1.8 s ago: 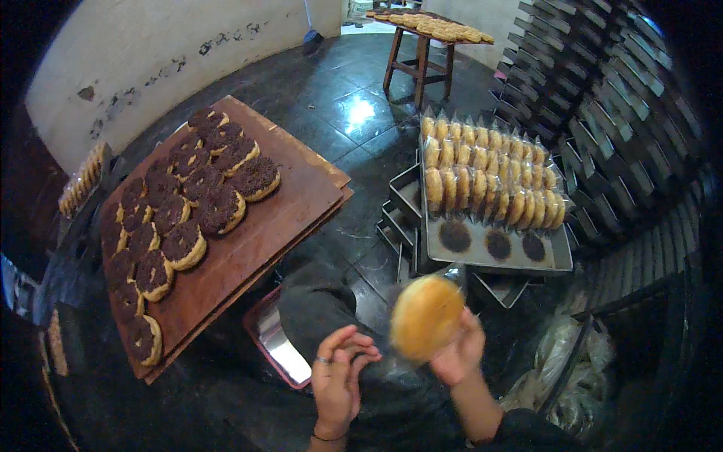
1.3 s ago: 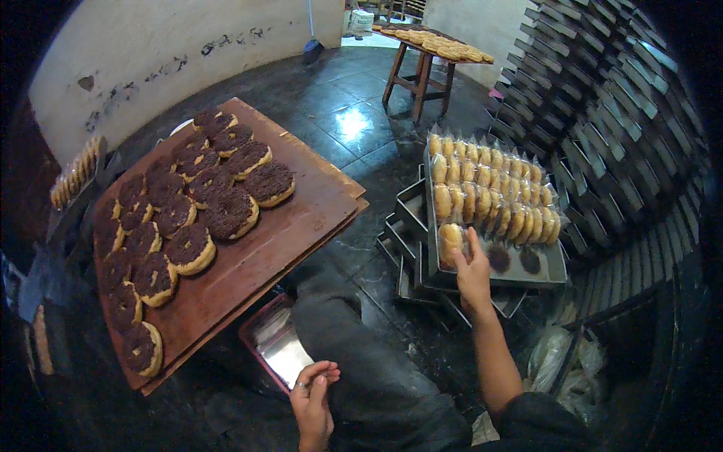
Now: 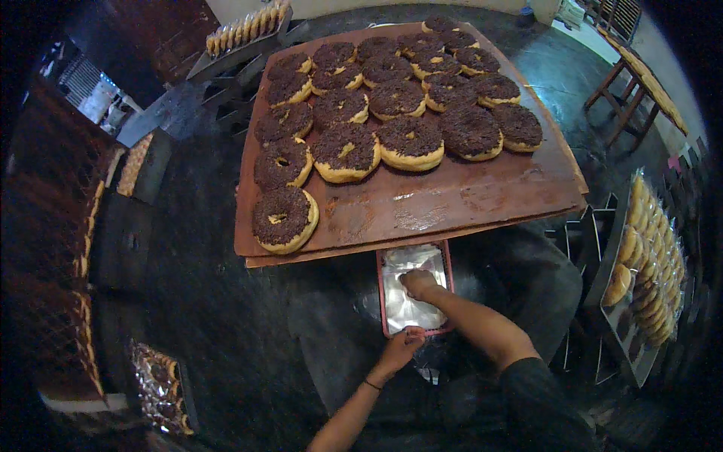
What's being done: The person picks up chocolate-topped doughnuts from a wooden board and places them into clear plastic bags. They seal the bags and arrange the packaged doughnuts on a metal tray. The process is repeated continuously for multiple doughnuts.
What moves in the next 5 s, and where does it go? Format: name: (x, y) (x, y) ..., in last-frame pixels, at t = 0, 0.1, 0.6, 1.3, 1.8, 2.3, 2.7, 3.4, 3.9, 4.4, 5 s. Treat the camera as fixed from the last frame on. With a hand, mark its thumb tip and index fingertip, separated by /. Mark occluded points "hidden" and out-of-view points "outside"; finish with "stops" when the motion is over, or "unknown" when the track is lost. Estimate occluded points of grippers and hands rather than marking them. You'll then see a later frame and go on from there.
chocolate-topped doughnut: (285, 219) (285, 219) (285, 219) (285, 219) (285, 219) (375, 385) (325, 316) (348, 341) (344, 313) (383, 328) (489, 372)
clear plastic bag: hidden hidden (456, 365) (366, 358) (287, 335) (331, 324) (353, 317) (339, 339) (346, 325) (385, 351) (489, 345)
left hand: (425, 338)/(425, 330) (427, 331)/(431, 326) (396, 336)/(404, 274) (250, 384)/(254, 343) (240, 348)/(253, 325) (277, 335)/(298, 313) (266, 342)/(286, 296) (281, 358)/(315, 322) (291, 346)/(334, 290) (319, 339)/(390, 309) (469, 332)/(464, 326)
right hand: (408, 296)/(408, 285) (412, 291)/(409, 286) (442, 406)/(414, 383) (344, 412)/(314, 382) (322, 282)/(311, 217) (391, 408)/(372, 270) (367, 363)/(393, 279) (356, 353)/(339, 335) (386, 416)/(377, 401) (443, 371)/(445, 351) (545, 330)/(548, 323)

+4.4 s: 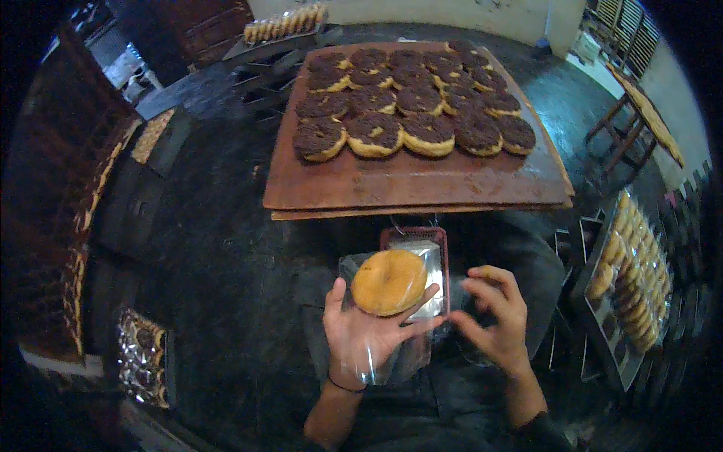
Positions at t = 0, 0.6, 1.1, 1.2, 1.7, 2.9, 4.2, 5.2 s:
chocolate-topped doughnut: (389, 282) (479, 346) (496, 317) (501, 290) (472, 332) (598, 289) (609, 285) (609, 285)
clear plastic bag: (386, 311) (478, 323) (490, 320) (495, 295) (471, 328) (597, 289) (609, 285) (609, 285)
left hand: (333, 280)/(398, 263) (464, 300)/(459, 295) (488, 309)/(484, 298) (483, 317)/(478, 312) (449, 319)/(447, 321) (432, 310)/(437, 305) (400, 321)/(402, 319) (397, 352)/(408, 270)
right hand: (442, 322)/(445, 299) (533, 306)/(535, 301) (533, 318)/(529, 311) (532, 328)/(530, 321) (508, 341)/(503, 338) (622, 262)/(612, 259) (403, 290)/(405, 277) (413, 351)/(421, 291)

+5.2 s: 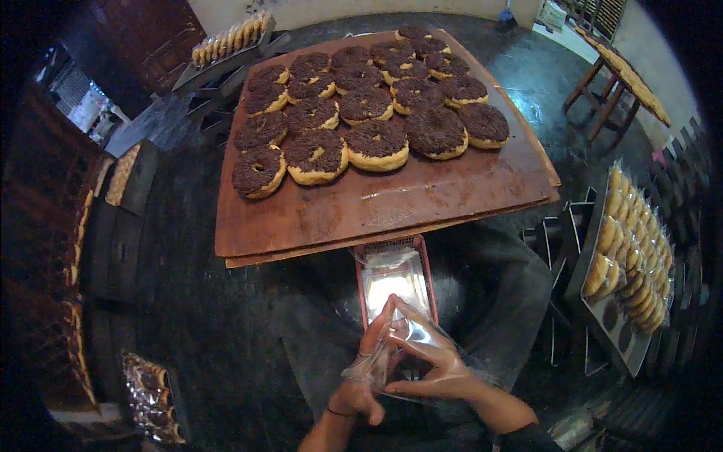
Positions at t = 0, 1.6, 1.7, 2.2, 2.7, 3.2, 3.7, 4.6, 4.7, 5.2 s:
chocolate-topped doughnut: (483, 125) (354, 311) (348, 316) (365, 286) (367, 306) (471, 361) (470, 368) (486, 355) (527, 357) (610, 291)
clear plastic bag: (404, 353) (381, 308) (363, 307) (366, 307) (365, 341) (478, 342) (471, 344) (485, 352) (525, 354) (610, 291)
left hand: (368, 404)/(376, 310) (283, 334)/(315, 286) (286, 334)/(315, 296) (305, 321)/(348, 270) (310, 313)/(369, 284) (446, 344)/(448, 335) (457, 331)/(451, 314) (456, 350)/(459, 341) (490, 359)/(495, 347) (449, 344)/(459, 339)
right hand: (393, 389)/(392, 332) (401, 311)/(402, 286) (376, 302)/(374, 285) (390, 390)/(376, 374) (439, 350)/(442, 338) (518, 332)/(516, 334) (507, 335)/(505, 327) (539, 374)/(513, 344) (564, 376)/(539, 339) (623, 285)/(624, 281)

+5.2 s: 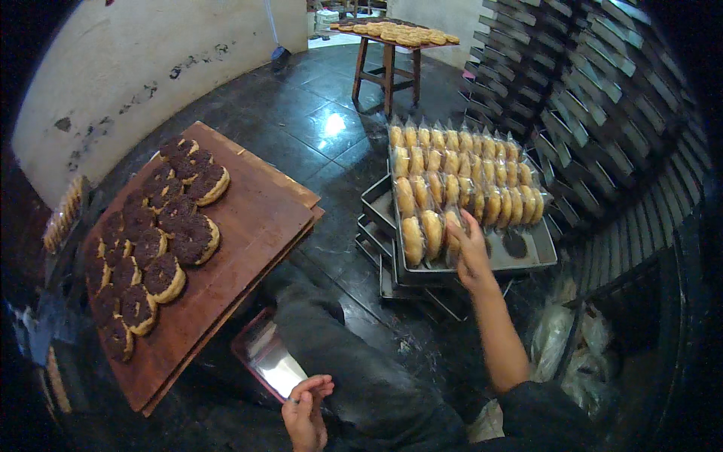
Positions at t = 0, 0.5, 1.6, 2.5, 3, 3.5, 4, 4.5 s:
chocolate-topped doughnut: (193, 240) (193, 240) (193, 240) (193, 240) (246, 409) (225, 408) (210, 408) (228, 406)
clear plastic bag: hidden hidden (288, 411) (229, 438) (255, 404) (240, 399) (222, 416) (249, 420)
left hand: (301, 391)/(314, 380) (297, 397)/(300, 386) (228, 396)/(242, 366) outside/(195, 430) (215, 413)/(226, 392) (198, 444)/(193, 394) (195, 436)/(208, 385) (205, 419)/(223, 381)
right hand: (454, 221)/(461, 212) (448, 230)/(443, 212) (321, 420)/(288, 421) (224, 280)/(210, 227) (283, 416)/(229, 323) (259, 408)/(243, 352) (274, 447)/(249, 442) (311, 425)/(301, 421)

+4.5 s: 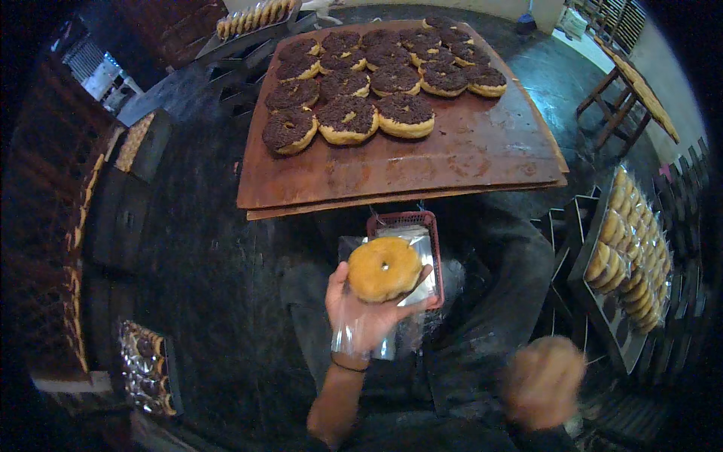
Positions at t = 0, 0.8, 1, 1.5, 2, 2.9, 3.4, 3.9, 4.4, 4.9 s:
chocolate-topped doughnut: (384, 269) (482, 321) (479, 322) (490, 282) (491, 314) (618, 293) (625, 286) stops
clear plastic bag: (382, 296) (481, 303) (477, 311) (486, 279) (489, 311) (617, 293) (625, 286) stops
clear plastic bag: hidden hidden hidden hidden hidden hidden hidden hidden (402, 304) (415, 297)
left hand: (343, 264)/(397, 243) (449, 284)/(446, 282) (463, 290)/(460, 280) (456, 308)/(449, 302) (465, 307)/(462, 301) (455, 317)/(462, 311) (431, 307)/(436, 301) (407, 306)/(406, 301) (359, 255)/(390, 249) (354, 319)/(381, 232)
right hand: (446, 343)/(438, 332) (525, 288)/(522, 290) (512, 295)/(511, 295) (511, 321)/(510, 316) (527, 331)/(515, 316) (627, 280)/(627, 280) (602, 297)/(614, 282) (394, 277)/(396, 254) (418, 313)/(398, 294) (403, 341)/(405, 293)

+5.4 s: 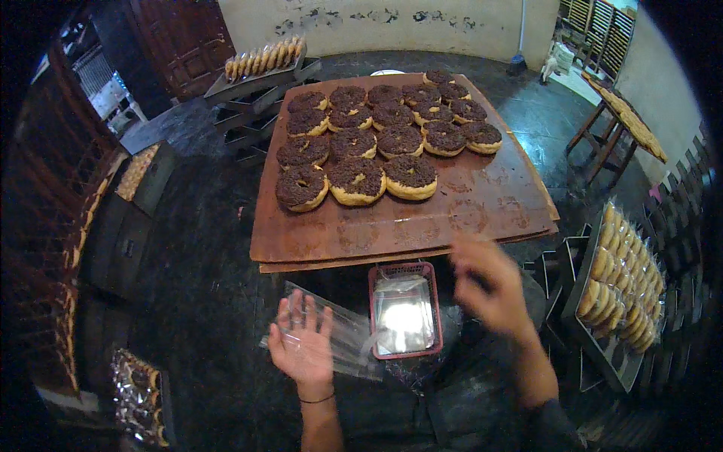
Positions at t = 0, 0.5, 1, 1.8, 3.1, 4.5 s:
chocolate-topped doughnut: (410, 176) (451, 261) (370, 310) (367, 291) (474, 354) (475, 363)
clear plastic bag: (325, 333) (373, 319) (391, 316) (376, 310) (479, 333) (480, 343)
left hand: (276, 322)/(293, 300) (335, 318)/(369, 309) (311, 325)/(332, 288) (329, 308)/(364, 270) (457, 313)/(439, 291) (459, 327)/(458, 319)
right hand: (452, 285)/(454, 247) (470, 283)/(468, 207) (405, 343)/(435, 266) (403, 388)/(394, 370) (508, 312)/(503, 310) (507, 318)/(501, 315)

